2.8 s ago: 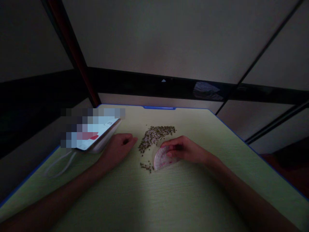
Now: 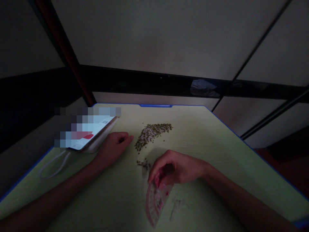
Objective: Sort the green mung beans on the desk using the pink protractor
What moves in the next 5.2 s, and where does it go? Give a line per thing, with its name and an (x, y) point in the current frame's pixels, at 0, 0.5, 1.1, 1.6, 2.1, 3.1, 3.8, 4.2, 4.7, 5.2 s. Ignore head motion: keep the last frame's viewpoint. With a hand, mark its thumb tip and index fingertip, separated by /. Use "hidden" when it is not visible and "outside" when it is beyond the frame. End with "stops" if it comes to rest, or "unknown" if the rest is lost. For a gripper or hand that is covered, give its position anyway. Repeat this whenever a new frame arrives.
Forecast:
pink transparent protractor: (157, 198) (174, 213) (165, 171) (158, 149) (151, 145) (155, 159) (177, 156) (180, 155) (180, 160) (185, 161)
small cluster of green mung beans: (143, 164) (143, 164) (143, 164) (143, 164) (143, 164) (147, 175) (154, 179) stops
right hand: (159, 192)/(149, 188) (174, 210)/(159, 213) (167, 171)/(158, 163) (158, 149)/(154, 141) (153, 145)/(149, 137) (156, 157)/(149, 151) (179, 154)/(172, 149) (182, 154)/(174, 148) (182, 156)/(173, 152) (187, 158)/(179, 154)

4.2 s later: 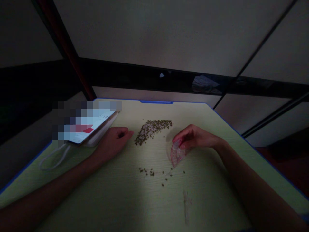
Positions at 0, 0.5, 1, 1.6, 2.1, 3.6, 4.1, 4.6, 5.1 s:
pink transparent protractor: (180, 151) (179, 156) (185, 157) (177, 153) (179, 154) (178, 162) (181, 171) (176, 154) (173, 160)
right hand: (181, 150)/(173, 144) (181, 152)/(173, 148) (186, 155)/(178, 150) (179, 151)/(171, 146) (179, 153)/(171, 148) (179, 159)/(170, 154) (182, 166)/(171, 162) (178, 152)/(170, 147) (174, 157)/(166, 152)

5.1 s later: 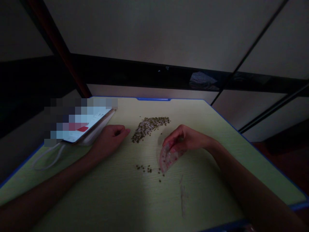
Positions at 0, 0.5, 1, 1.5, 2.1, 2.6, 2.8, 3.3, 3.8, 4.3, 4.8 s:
pink transparent protractor: (170, 157) (171, 154) (167, 150) (164, 155) (170, 160) (171, 169) (170, 162) (169, 153) (168, 154) (165, 155) (168, 161)
right hand: (171, 154)/(163, 149) (173, 153)/(165, 148) (170, 149)/(161, 142) (165, 153)/(157, 148) (171, 157)/(162, 152) (173, 164)/(163, 159) (172, 159)/(163, 154) (171, 151)/(162, 146) (170, 153)/(161, 147) (166, 153)/(157, 146) (170, 157)/(161, 153)

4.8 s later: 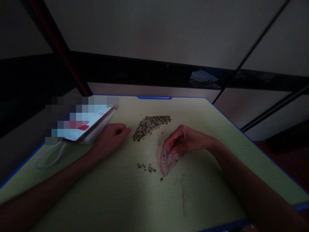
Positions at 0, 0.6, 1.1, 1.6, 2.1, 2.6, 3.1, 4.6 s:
pink transparent protractor: (169, 160) (167, 164) (164, 155) (168, 160) (167, 170) (170, 155) stops
right hand: (171, 156)/(162, 151) (169, 160)/(160, 155) (166, 154)/(157, 147) (169, 156)/(160, 151) (169, 163)/(159, 159) (170, 154)/(166, 149) (170, 157)/(171, 151) (167, 156)/(167, 151)

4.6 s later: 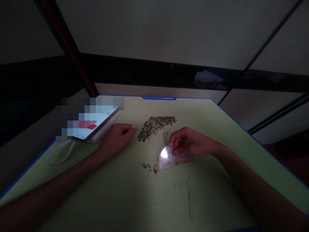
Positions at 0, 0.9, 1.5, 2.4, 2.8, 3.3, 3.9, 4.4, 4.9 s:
pink transparent protractor: (173, 157) (173, 160) (172, 157) (171, 151) (167, 155) (173, 161) (171, 161) (173, 156) (171, 152)

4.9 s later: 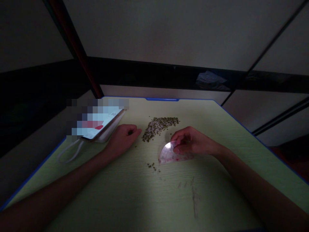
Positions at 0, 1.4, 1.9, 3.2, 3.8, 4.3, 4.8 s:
pink transparent protractor: (175, 152) (172, 161) (170, 153) (171, 155) (169, 153) (166, 156) (163, 161)
right hand: (174, 154)/(173, 148) (173, 158)/(167, 156) (170, 153)/(166, 150) (170, 155)/(166, 151) (168, 154)/(165, 151) (165, 156)/(163, 153) (163, 159)/(157, 156)

